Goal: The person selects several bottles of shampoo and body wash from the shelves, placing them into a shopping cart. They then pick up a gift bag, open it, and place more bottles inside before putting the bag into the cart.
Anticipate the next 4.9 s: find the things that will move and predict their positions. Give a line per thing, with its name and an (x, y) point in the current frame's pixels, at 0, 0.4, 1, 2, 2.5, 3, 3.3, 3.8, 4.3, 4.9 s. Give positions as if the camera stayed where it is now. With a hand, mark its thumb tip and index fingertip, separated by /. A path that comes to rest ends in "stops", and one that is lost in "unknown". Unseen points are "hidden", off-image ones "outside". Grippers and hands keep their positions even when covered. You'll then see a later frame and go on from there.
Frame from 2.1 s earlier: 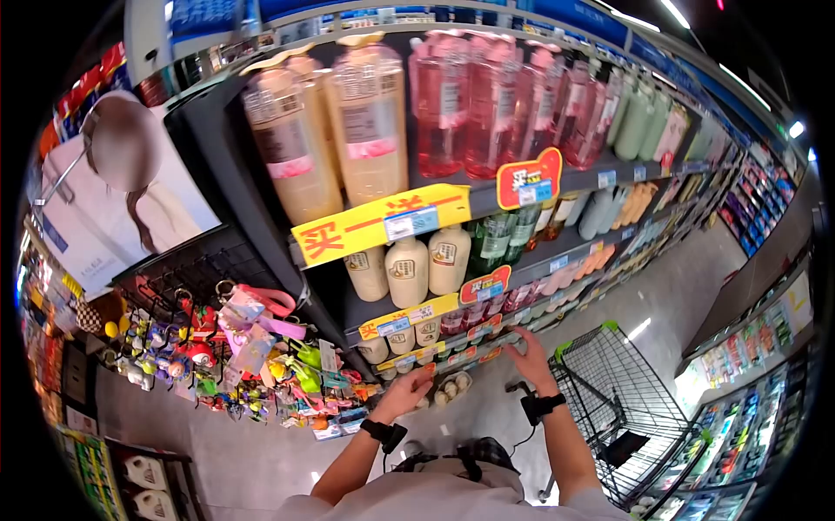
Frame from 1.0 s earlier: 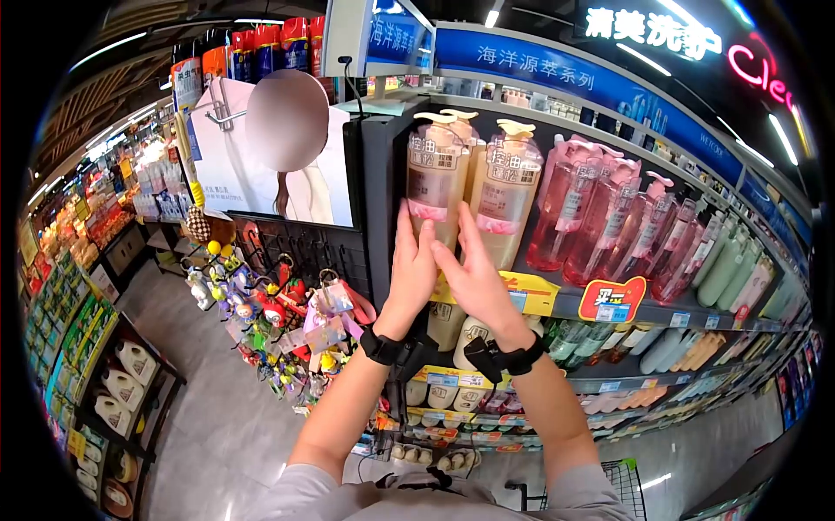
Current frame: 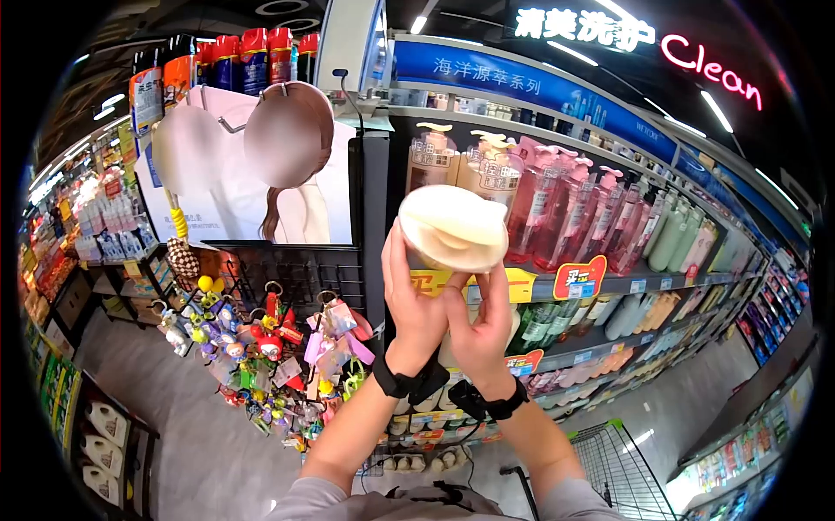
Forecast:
amber shampoo bottle with cream pump: (453, 234) (495, 313) (633, 443) (629, 500) (622, 509) outside outside outside stops
left hand: (462, 265)/(399, 217) (478, 317)/(443, 269) (623, 465)/(643, 422) (622, 492)/(643, 481) (618, 502)/(621, 495) (582, 517)/(584, 513) outside outside (595, 506)/(595, 508) (566, 446)/(574, 439)
right hand: (448, 287)/(484, 241) (471, 331)/(514, 288) (636, 447)/(646, 438) (647, 495)/(643, 497) (642, 500)/(648, 500) outside outside outside outside (590, 454)/(589, 448)

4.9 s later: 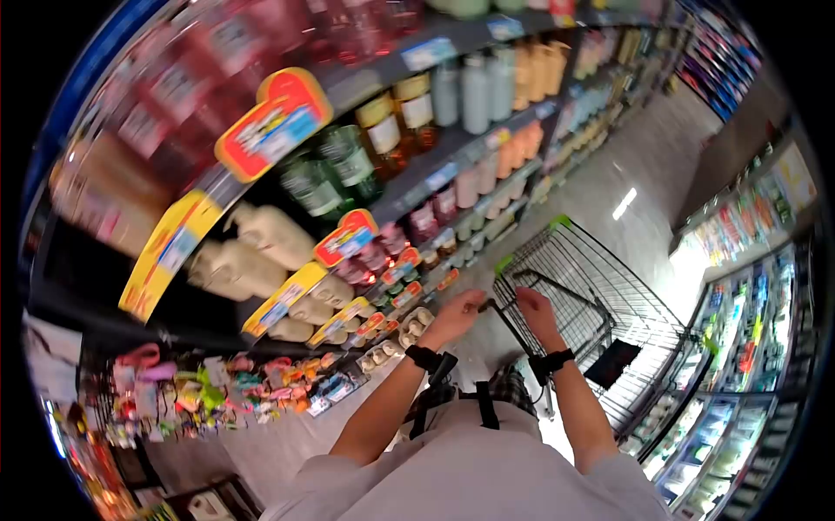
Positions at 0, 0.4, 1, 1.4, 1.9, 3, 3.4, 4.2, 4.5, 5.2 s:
amber shampoo bottle with cream pump: (120, 195) (120, 195) (115, 185) (114, 191) (124, 199) (622, 277) (618, 331) (573, 366) (572, 368) (567, 370)
left hand: (473, 305)/(482, 291) (315, 284)/(308, 264) (109, 232)/(81, 234) (105, 224)/(82, 228) (122, 241)/(93, 220) (629, 296)/(624, 263) (621, 337)/(625, 317) (580, 359)/(583, 351) (577, 365)/(574, 361) (568, 375)/(559, 371)
right hand: (521, 297)/(518, 287) (327, 264)/(320, 251) (129, 214)/(121, 176) (121, 223)/(109, 180) (131, 226)/(90, 175) (643, 283)/(651, 250) (631, 333)/(640, 317) (581, 364)/(591, 355) stops

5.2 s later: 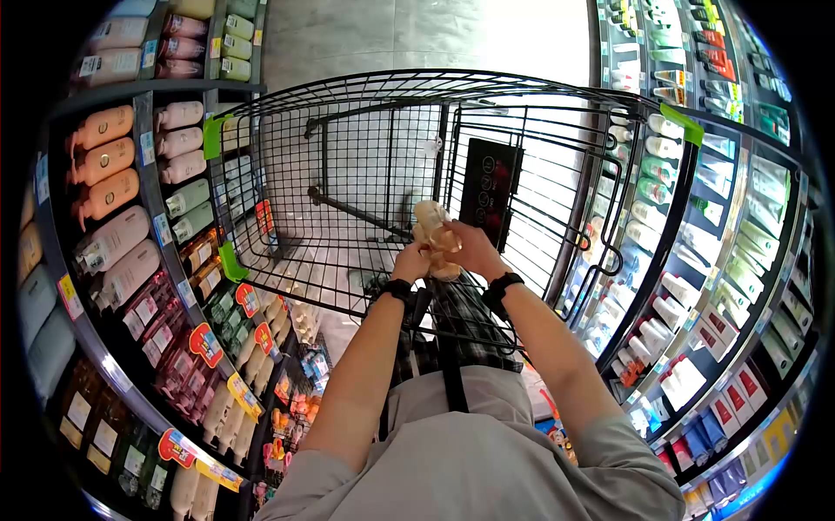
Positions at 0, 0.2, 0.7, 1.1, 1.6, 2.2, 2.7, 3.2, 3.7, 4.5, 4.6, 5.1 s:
pink shampoo bottle with pink pump: hidden hidden hidden hidden hidden hidden hidden hidden outside outside outside (425, 239)
left hand: (438, 252)/(426, 245) (431, 250)/(426, 244) (349, 267)/(348, 244) (276, 343)/(274, 327) (193, 517)/(178, 509) unknown
right hand: (442, 251)/(446, 219) (441, 252)/(446, 218) (469, 223)/(471, 198) (345, 285)/(338, 263) (176, 516)/(165, 509) unknown

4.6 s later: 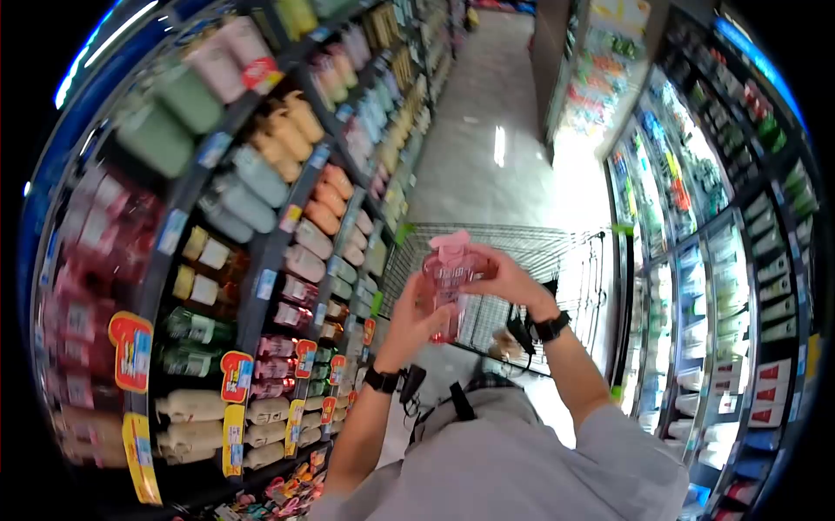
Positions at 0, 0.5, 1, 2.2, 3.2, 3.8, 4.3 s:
pink shampoo bottle with pink pump: (447, 287) (511, 280) (515, 305) (514, 319) stops
left hand: (448, 304)/(430, 270) (504, 292)/(503, 268) (502, 317)/(506, 298) (498, 319)/(498, 310) (273, 379)/(262, 358) (99, 376)/(87, 367) (84, 341)/(68, 341)
right hand: (464, 286)/(456, 246) (515, 286)/(518, 262) (513, 309)/(519, 293) (536, 310)/(533, 295) (292, 342)/(280, 332) (99, 324)/(91, 305) (84, 327)/(69, 290)

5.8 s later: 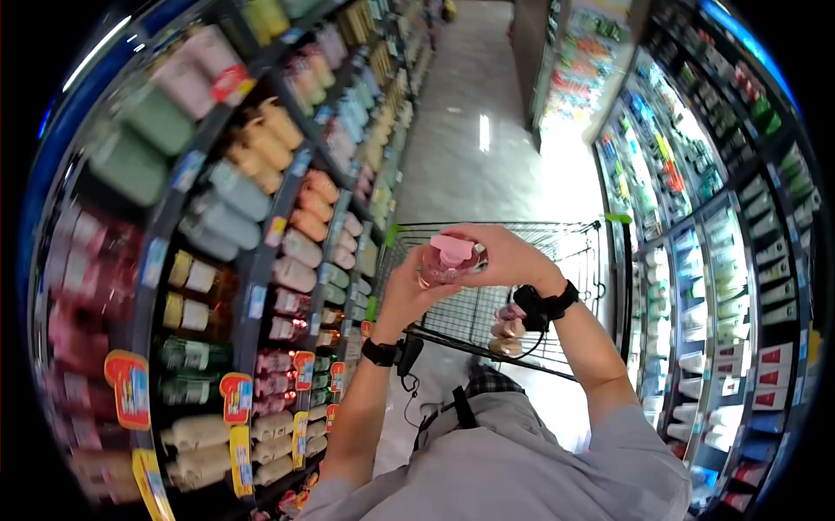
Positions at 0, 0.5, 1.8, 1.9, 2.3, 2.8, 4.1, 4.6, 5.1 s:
pink shampoo bottle with pink pump: (450, 260) (513, 285) (512, 302) (513, 298) (522, 205) stops
black wire shopping cart with green corners: (502, 293) (502, 293) (502, 293) (502, 293) (502, 293) (493, 287) (529, 169) (489, 169) (172, 262)
left hand: (458, 284)/(438, 247) (515, 284)/(512, 262) (516, 296)/(514, 287) (505, 298)/(505, 293) (459, 322)/(460, 315) (440, 363)/(445, 340) (486, 290)/(479, 274) (439, 279)/(430, 269) (285, 271)/(274, 259)
right hand: (460, 279)/(446, 234) (522, 274)/(521, 254) (516, 297)/(517, 280) (526, 281)/(524, 268) (541, 294)/(539, 280) (520, 364)/(527, 356) (538, 248)/(542, 254) (540, 231)/(545, 238) (390, 216)/(387, 208)

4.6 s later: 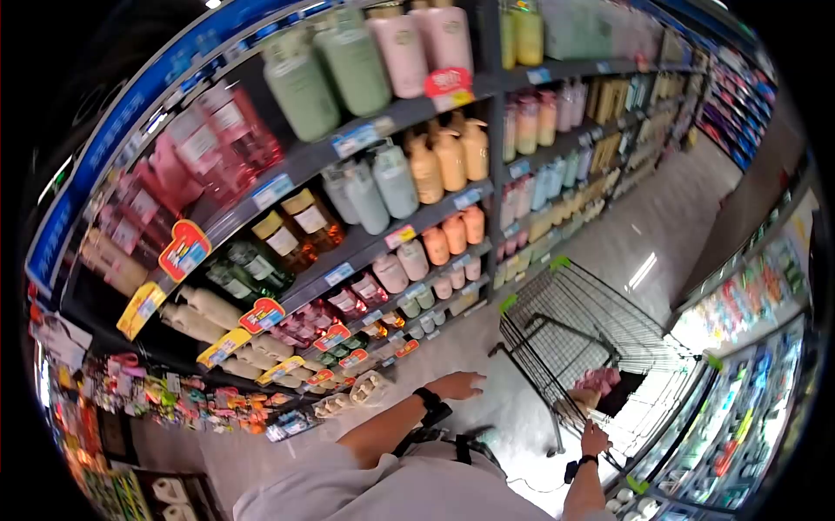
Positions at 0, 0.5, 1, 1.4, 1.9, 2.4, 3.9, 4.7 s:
pink bottle with black pump: (209, 159) (209, 159) (209, 159) (205, 148) (186, 163) (304, 235) (629, 346) (614, 363)
left hand: (480, 390)/(484, 374) (370, 292)/(371, 273) (209, 200)/(196, 188) (213, 170)/(190, 166) (206, 183)/(182, 177) (311, 261)/(303, 232) (610, 352)/(619, 338) (598, 365)/(607, 351)
right hand: (590, 418)/(589, 426) (493, 312)/(499, 303) (274, 167)/(267, 155) (234, 169)/(224, 144) (207, 179)/(201, 147) (304, 235)/(309, 212) (631, 351)/(637, 338) (619, 367)/(631, 355)

